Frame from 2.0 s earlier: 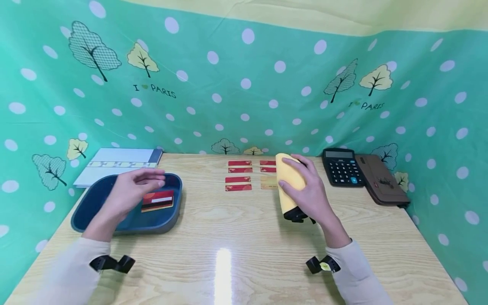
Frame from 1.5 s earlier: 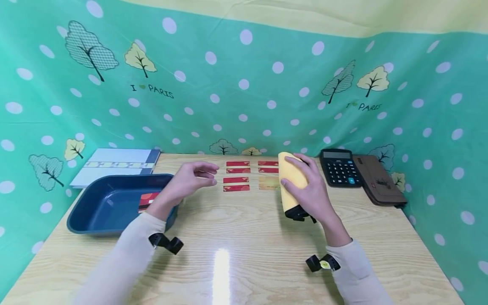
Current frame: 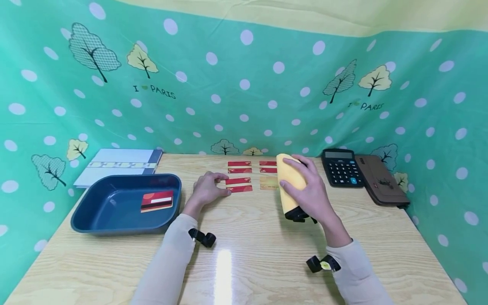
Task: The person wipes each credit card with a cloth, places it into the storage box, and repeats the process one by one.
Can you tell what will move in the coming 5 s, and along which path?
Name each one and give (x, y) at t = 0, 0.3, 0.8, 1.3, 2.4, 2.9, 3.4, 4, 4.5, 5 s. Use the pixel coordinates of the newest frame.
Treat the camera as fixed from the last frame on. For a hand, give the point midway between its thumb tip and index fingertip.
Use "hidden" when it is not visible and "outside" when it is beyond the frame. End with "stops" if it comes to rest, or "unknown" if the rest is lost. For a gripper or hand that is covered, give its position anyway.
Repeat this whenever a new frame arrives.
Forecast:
yellow cleaning cloth: (291, 186) (290, 187) (288, 188) (287, 188) (275, 193) (272, 196) (266, 198) (262, 202) (261, 203) (269, 197)
red credit card: (239, 185) (238, 185) (238, 184) (245, 177) (244, 177) (245, 178) stops
left hand: (226, 185) (226, 186) (226, 186) (232, 176) (231, 176) (234, 176) (238, 179) (241, 181) (241, 182) (238, 180)

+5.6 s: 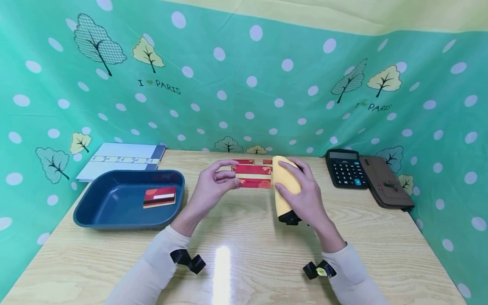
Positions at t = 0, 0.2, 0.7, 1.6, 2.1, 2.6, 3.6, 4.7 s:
yellow cleaning cloth: (285, 190) (288, 188) (288, 188) (288, 188) (287, 188) (286, 190) (277, 195) (271, 200)
left hand: (235, 173) (233, 171) (234, 172) (231, 171) (229, 172) (232, 171) (239, 176) (245, 178)
right hand: (275, 175) (278, 174) (279, 173) (278, 174) (277, 174) (275, 175) (265, 181) (256, 189)

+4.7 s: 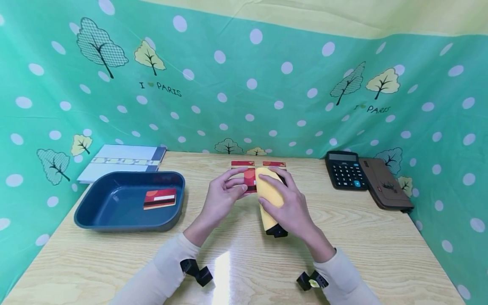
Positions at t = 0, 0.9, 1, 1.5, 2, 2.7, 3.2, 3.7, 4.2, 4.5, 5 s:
yellow cleaning cloth: (271, 201) (267, 203) (268, 202) (281, 194) (289, 191) (288, 191) (289, 191) (290, 191) (292, 191) (295, 189) (310, 184)
red credit card: (251, 180) (249, 184) (250, 184) (255, 179) (229, 167) (163, 181) (156, 193) (157, 197) (159, 198) (163, 199) (163, 199)
left hand: (245, 179) (246, 181) (245, 181) (240, 177) (209, 163) (140, 172) (135, 185) (139, 185) (137, 186) (143, 179) (208, 178)
right hand: (256, 190) (253, 191) (254, 189) (270, 179) (280, 174) (279, 175) (279, 175) (280, 175) (282, 174) (286, 172) (301, 166)

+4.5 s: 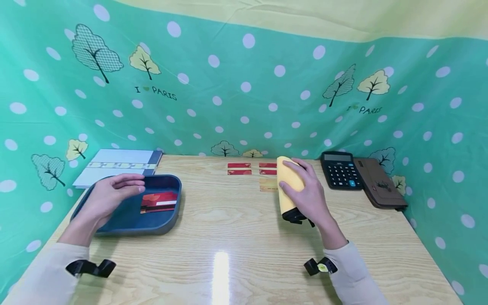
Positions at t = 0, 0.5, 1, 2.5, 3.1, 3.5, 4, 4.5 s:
yellow cleaning cloth: (290, 189) (304, 184) (308, 182) (307, 182) (306, 183) (305, 184) (296, 187) (280, 194)
gold credit card: (269, 185) (269, 185) (269, 185) (270, 185) (272, 184) (266, 183) (250, 180) (244, 178)
left hand: (139, 182) (204, 180) (249, 181) (261, 187) (261, 186) (254, 184) (238, 180) (230, 180)
right hand: (280, 173) (296, 167) (301, 165) (299, 166) (298, 166) (297, 166) (287, 171) (270, 179)

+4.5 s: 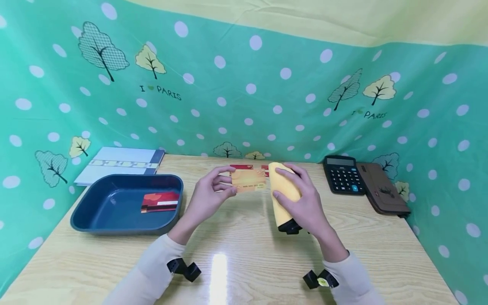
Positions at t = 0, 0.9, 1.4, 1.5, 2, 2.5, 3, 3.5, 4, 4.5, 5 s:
yellow cleaning cloth: (284, 197) (272, 203) (264, 208) (263, 209) (267, 206) (280, 198) (287, 195) stops
left hand: (233, 181) (239, 184) (243, 186) (244, 187) (243, 187) (238, 184) (230, 179) (232, 181) (229, 180) (230, 180) (225, 177)
right hand: (273, 182) (259, 190) (251, 197) (250, 198) (254, 194) (268, 185) (276, 182) stops

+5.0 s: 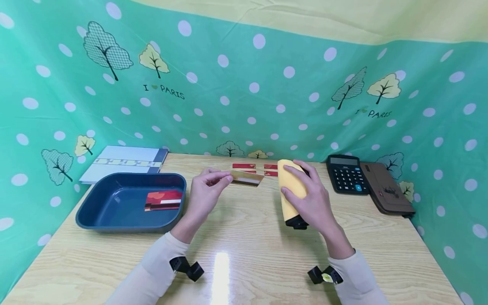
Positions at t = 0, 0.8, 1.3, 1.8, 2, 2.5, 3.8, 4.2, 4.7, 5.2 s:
yellow cleaning cloth: (292, 193) (291, 194) (282, 198) (276, 202) (273, 204) (265, 210) (289, 195) stops
gold credit card: (247, 178) (248, 178) (253, 179) (252, 183) (251, 185) (247, 190) (257, 180) (238, 173) (192, 169) (162, 178)
left hand: (228, 176) (231, 175) (236, 179) (241, 182) (243, 183) (246, 186) (239, 180) (218, 171) (170, 166) (140, 173)
right hand: (281, 179) (280, 179) (271, 185) (263, 189) (260, 191) (251, 199) (280, 180) stops

